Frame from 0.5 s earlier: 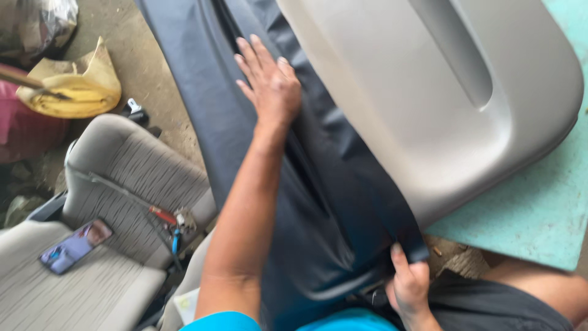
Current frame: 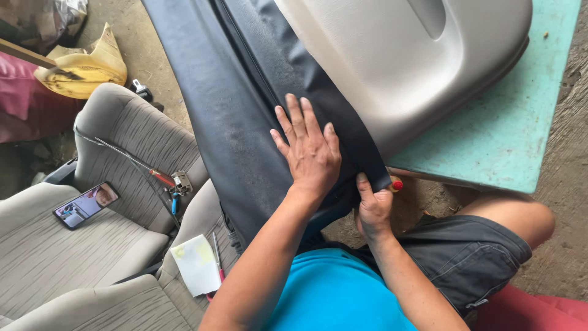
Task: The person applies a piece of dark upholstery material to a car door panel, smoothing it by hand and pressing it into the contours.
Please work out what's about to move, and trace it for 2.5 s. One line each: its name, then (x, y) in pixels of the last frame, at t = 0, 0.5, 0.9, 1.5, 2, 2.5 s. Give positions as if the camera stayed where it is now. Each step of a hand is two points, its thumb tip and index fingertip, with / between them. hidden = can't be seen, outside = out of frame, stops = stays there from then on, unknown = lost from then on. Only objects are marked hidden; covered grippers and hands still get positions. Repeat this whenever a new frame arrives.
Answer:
dark upholstery sheet: (262, 120) (278, 141) (268, 105) (267, 99) (273, 109) (275, 96)
left hand: (329, 129)/(301, 102) (301, 104)/(309, 90) (261, 40)/(271, 28) (312, 118)/(320, 106) (292, 77)/(302, 66) (319, 105)/(327, 95)

